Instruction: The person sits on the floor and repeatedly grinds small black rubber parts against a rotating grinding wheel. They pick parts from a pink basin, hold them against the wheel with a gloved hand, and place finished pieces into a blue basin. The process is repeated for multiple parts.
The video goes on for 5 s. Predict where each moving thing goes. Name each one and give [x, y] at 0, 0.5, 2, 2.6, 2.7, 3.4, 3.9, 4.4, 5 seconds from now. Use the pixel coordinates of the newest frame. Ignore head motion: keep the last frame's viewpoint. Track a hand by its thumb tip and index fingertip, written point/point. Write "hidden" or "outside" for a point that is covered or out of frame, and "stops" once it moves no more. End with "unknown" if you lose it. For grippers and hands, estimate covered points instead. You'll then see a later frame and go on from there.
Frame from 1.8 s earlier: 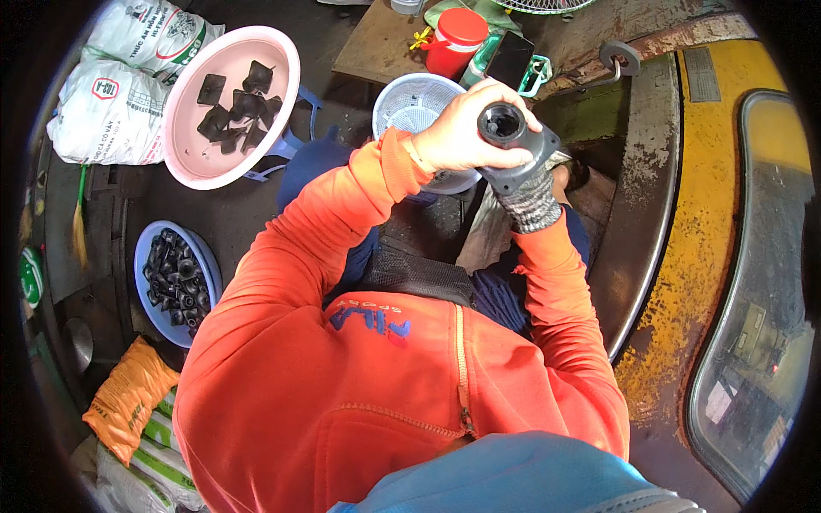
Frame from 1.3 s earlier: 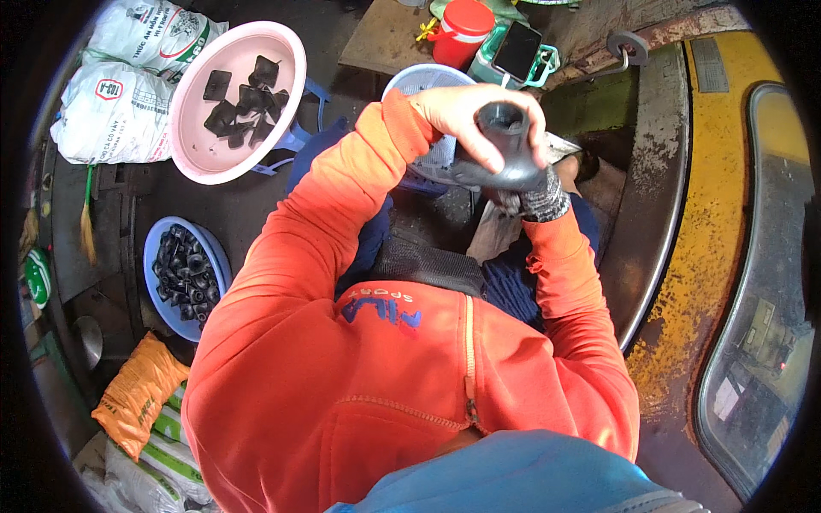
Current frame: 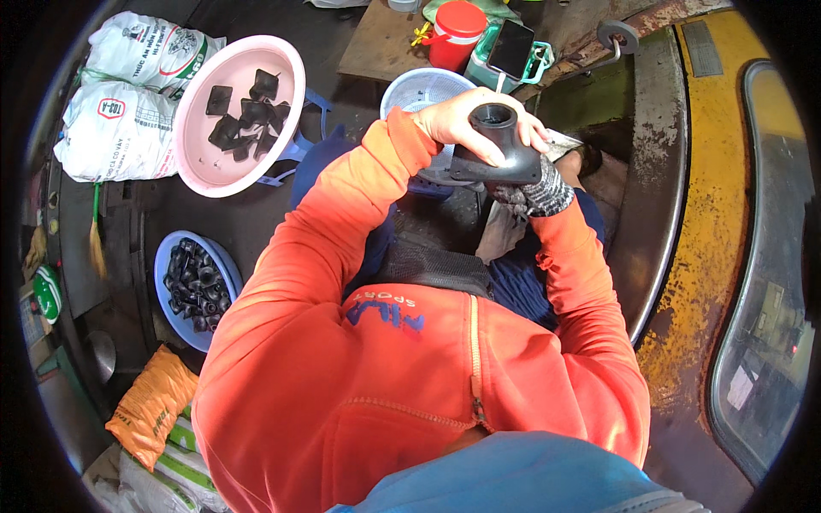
black horn-shaped part with square flange: [498, 147] [519, 126] [520, 126] [489, 154] [489, 160] [517, 128] [502, 163] [498, 142] [434, 56]
left hand: [497, 166]/[524, 142] [526, 142]/[529, 105] [523, 137]/[524, 104] [494, 173]/[515, 146] [483, 179]/[511, 156] [524, 140]/[527, 108] [508, 181]/[526, 155] [465, 123]/[522, 126] [421, 40]/[457, 34]
right hand: [483, 159]/[482, 124] [482, 130]/[488, 95] [477, 127]/[483, 103] [476, 173]/[475, 137] [472, 171]/[471, 135] [482, 133]/[502, 102] [481, 175]/[478, 131] [510, 145]/[486, 129] [555, 111]/[535, 101]

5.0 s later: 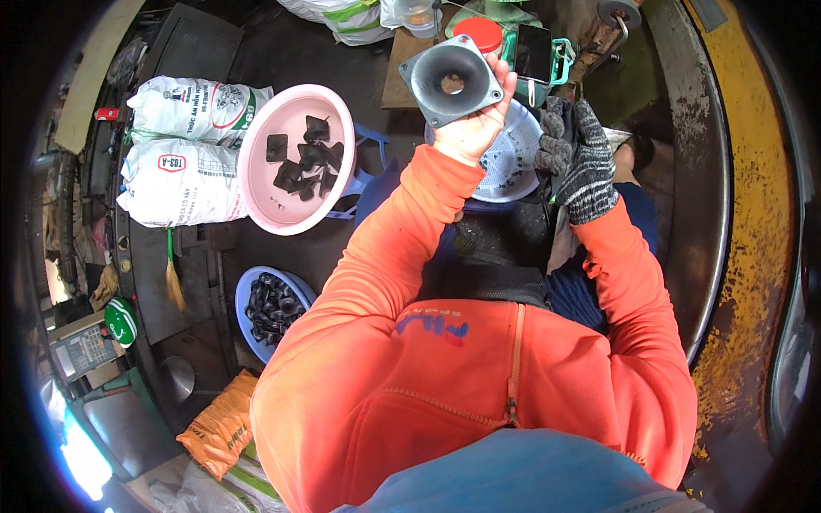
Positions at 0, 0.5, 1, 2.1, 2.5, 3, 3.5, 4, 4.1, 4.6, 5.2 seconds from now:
black horn-shaped part with square flange: [452, 82] [492, 95] [520, 98] [543, 150] [536, 162] [446, 78] [441, 81] [447, 63] [451, 72] [519, 110] [548, 130]
left hand: [436, 69]/[466, 55] [486, 74]/[500, 61] [521, 86]/[496, 75] [552, 169]/[550, 127] [517, 160]/[554, 136] [423, 62]/[452, 48] [431, 66]/[463, 61] [417, 63]/[445, 43] [415, 62]/[443, 42] [518, 104]/[496, 63] [564, 139]/[540, 99]
right hand: [580, 108]/[557, 103] [583, 100]/[554, 98] [519, 122]/[531, 105] [509, 166]/[509, 131] [526, 152]/[519, 127] [570, 114]/[549, 109] [556, 118]/[539, 115] [554, 118]/[537, 117] [556, 115]/[538, 114] [524, 142]/[529, 118] [522, 137]/[523, 109]

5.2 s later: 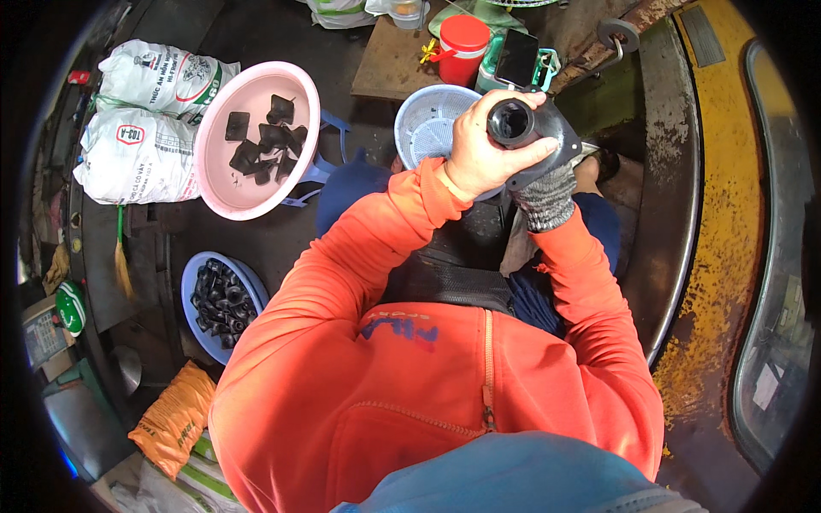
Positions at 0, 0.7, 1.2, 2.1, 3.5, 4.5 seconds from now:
black horn-shaped part with square flange: [530, 136] [455, 81] [462, 82] [528, 143] [535, 117] [468, 110]
left hand: [547, 148]/[530, 105] [443, 68]/[488, 61] [435, 58]/[484, 52] [538, 147]/[521, 109] [468, 63]/[509, 68] [457, 90]/[494, 72]
right hand: [500, 140]/[505, 112] [545, 126]/[518, 118] [530, 128]/[524, 110] [501, 139]/[498, 110] [572, 115]/[550, 92] [515, 141]/[504, 115]

